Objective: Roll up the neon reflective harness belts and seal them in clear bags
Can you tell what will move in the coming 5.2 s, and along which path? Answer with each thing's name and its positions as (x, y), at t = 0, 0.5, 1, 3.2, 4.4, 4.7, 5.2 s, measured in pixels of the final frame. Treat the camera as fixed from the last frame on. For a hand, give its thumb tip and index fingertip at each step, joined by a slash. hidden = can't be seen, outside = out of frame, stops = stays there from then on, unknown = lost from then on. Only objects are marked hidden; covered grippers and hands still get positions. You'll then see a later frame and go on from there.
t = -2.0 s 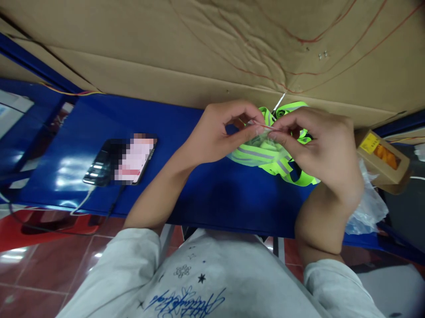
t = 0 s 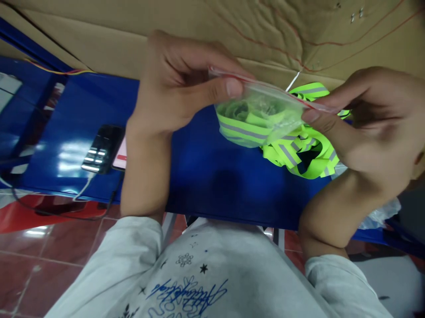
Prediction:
clear zip bag with rolled neon harness: (259, 111) (210, 100) (189, 95) stops
neon reflective harness belt: hidden (270, 116) (270, 116) (246, 166) (218, 155) (222, 138) (218, 147)
right hand: (302, 110)/(307, 109) (321, 105)/(311, 97) unknown

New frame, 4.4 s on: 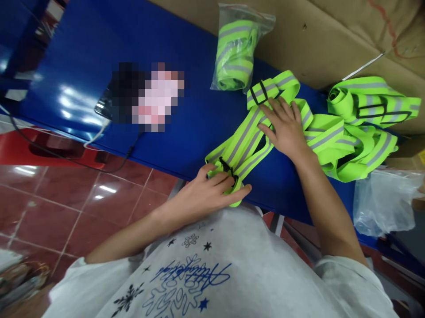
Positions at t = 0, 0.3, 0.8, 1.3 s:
neon reflective harness belt: (259, 133) (274, 114) (265, 123) (274, 124)
left hand: (227, 195)/(245, 185) (238, 189)/(237, 177) (197, 193)/(208, 183) (220, 178)/(230, 175)
right hand: (262, 124)/(261, 104) (255, 132)/(246, 114) (245, 149)/(236, 127) (228, 186)/(233, 163)

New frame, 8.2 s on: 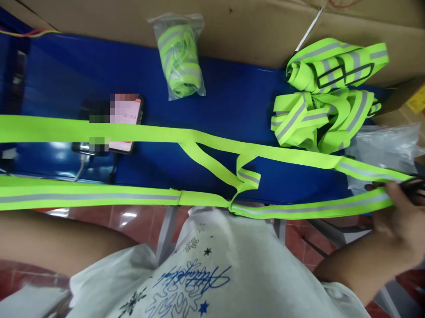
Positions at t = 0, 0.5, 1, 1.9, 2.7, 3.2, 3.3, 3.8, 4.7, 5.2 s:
neon reflective harness belt: hidden hidden (258, 181) (236, 182) (258, 177) (278, 167) (275, 166) (257, 161) (263, 158) (251, 154)

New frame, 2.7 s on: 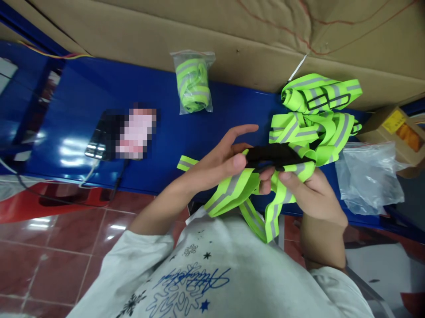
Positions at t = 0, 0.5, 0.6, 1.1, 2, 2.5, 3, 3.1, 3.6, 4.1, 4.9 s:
neon reflective harness belt: (259, 181) (276, 172) (273, 171) (257, 168) (263, 165) (253, 162) (279, 148) (277, 151) (266, 157) (283, 160) (276, 169)
left hand: (249, 168)/(262, 133) (266, 191)/(264, 158) (274, 189)/(271, 157) (274, 183)/(275, 156) (281, 187)/(283, 178) (275, 175)/(268, 167) (292, 182)/(288, 194) (292, 188)/(282, 202) (289, 187)/(292, 195) (283, 196)/(281, 203) (285, 212)/(296, 210)
right hand: (275, 179)/(259, 182) (292, 174)/(282, 159) (282, 173)/(271, 162) (274, 159)/(250, 146) (271, 125)/(299, 151) (250, 162)/(248, 134) (295, 113)/(289, 146) (285, 118)/(272, 141) (257, 161)/(255, 135) (288, 141)/(279, 153) (266, 171)/(267, 149)

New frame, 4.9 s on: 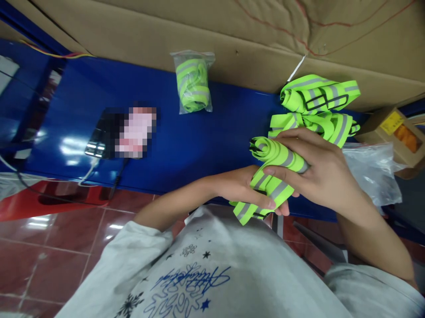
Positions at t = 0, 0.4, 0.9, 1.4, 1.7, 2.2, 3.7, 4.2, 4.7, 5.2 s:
neon reflective harness belt: (274, 168) (278, 166) (279, 165) (276, 169) (266, 170) (274, 171) (261, 178) (268, 174) (268, 181) (277, 172)
left hand: (282, 210)/(293, 209) (280, 216)/(291, 201) (277, 202)/(279, 200) (272, 203)/(276, 208) (274, 199)/(265, 198) (278, 210)/(280, 200) (264, 207)/(265, 213) (271, 210)/(272, 213) (264, 204)/(256, 209) (262, 205)/(262, 195)
right hand: (264, 170)/(265, 149) (270, 160)/(276, 154) (274, 162)/(281, 162) (287, 148)/(281, 136) (260, 185)/(260, 144) (268, 171)/(265, 150) (252, 213)/(254, 147) (259, 184)/(266, 151) (268, 221)/(254, 158) (270, 187)/(274, 150)

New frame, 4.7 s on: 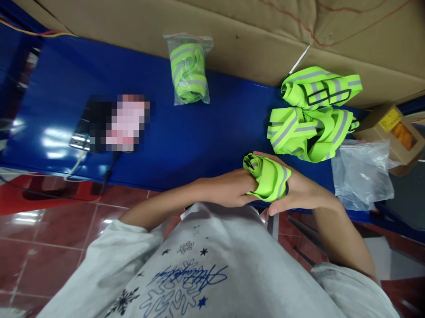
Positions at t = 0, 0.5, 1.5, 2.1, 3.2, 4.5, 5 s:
neon reflective harness belt: (267, 177) (277, 168) (262, 160) (260, 157) (254, 157) (247, 178) (262, 190)
empty clear plastic bag: (363, 173) (363, 173) (363, 173) (363, 173) (363, 173) (363, 160) (262, 135)
left hand: (262, 200)/(254, 205) (262, 201)/(260, 191) (269, 186)/(263, 155) (262, 187)/(255, 145) (257, 172)/(244, 149) (250, 192)/(241, 162) (264, 206)/(264, 172)
right hand: (267, 218)/(253, 153) (269, 183)/(275, 144) (261, 155)/(257, 133) (252, 154)/(265, 148) (264, 175)/(294, 139) (374, 141)/(374, 146) (263, 165)/(258, 163)

